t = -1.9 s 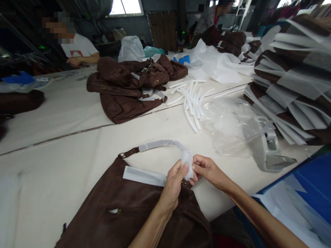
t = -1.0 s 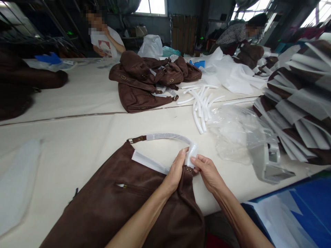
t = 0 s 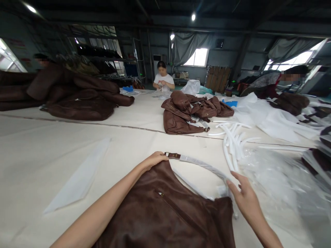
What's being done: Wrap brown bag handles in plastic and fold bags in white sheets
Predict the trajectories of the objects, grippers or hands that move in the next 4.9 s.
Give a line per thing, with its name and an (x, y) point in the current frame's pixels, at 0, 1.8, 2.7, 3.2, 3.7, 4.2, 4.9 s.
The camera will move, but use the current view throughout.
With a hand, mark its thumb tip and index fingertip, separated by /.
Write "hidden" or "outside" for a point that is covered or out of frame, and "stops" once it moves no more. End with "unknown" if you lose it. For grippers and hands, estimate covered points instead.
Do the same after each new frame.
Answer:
brown leather handbag: (168, 210) (210, 212) (177, 220) (178, 226) (180, 227) (182, 226) (183, 220)
small white wrapping piece: hidden hidden (208, 185) (203, 180) (203, 180) (198, 172) (197, 173)
left hand: (171, 151)/(169, 154) (209, 176)/(204, 171) (203, 177)/(199, 176) (196, 169)/(190, 164) (201, 179)/(201, 173) (203, 177)/(202, 176) (204, 179)/(203, 184)
right hand: (230, 181)/(230, 174) (296, 197)/(293, 195) (209, 175)/(211, 174) (205, 171)/(207, 169) (215, 183)/(212, 174) (205, 175)/(208, 176) (205, 179)/(197, 173)

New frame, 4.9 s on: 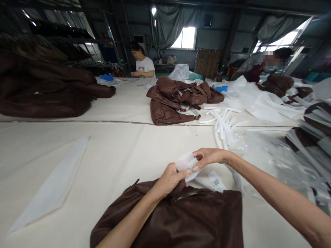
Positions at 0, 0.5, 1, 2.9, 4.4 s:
brown leather handbag: (173, 217) (177, 215) (177, 215) (204, 205) (180, 214)
small white wrapping piece: (187, 166) (188, 167) (191, 172) (192, 167) (191, 169)
left hand: (194, 171)/(194, 175) (189, 171)/(186, 168) (185, 165)/(186, 170) (194, 171)/(187, 175) (189, 169)/(188, 178)
right hand: (195, 172)/(187, 166) (195, 166)/(192, 165) (197, 168)/(192, 174) outside (192, 175)/(191, 182)

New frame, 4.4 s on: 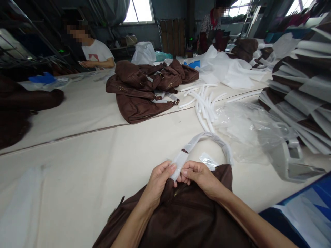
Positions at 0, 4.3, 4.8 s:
brown leather handbag: (178, 217) (174, 170) (174, 170)
long white sheet strip: hidden (306, 229) (288, 217)
small white wrapping piece: (179, 164) (140, 128) (140, 128)
left hand: (177, 165)/(179, 173) (271, 226)/(258, 216) (228, 202)/(222, 175)
right hand: (181, 171)/(183, 177) outside/(285, 224) unknown

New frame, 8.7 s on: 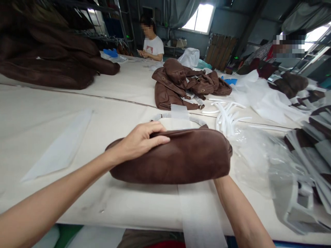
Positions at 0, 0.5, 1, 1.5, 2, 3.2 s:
brown leather handbag: (171, 155) (175, 151) (178, 166) (179, 163) (180, 150) (179, 147)
left hand: (170, 141)/(165, 144) (179, 138)/(173, 140) (177, 169)/(171, 169) (155, 186)/(166, 160) (171, 164)/(174, 154) (187, 163)/(192, 149)

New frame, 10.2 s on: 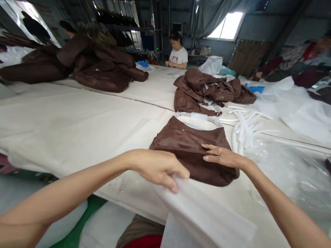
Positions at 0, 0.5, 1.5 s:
brown leather handbag: (194, 150) (196, 144) (195, 144)
folded white sheet: (204, 214) (199, 167) (191, 164)
left hand: (178, 193)/(179, 196) (199, 156)/(203, 154) (181, 157)/(184, 150)
right hand: (204, 159)/(201, 155) (208, 156)/(202, 149) (212, 163)/(202, 151)

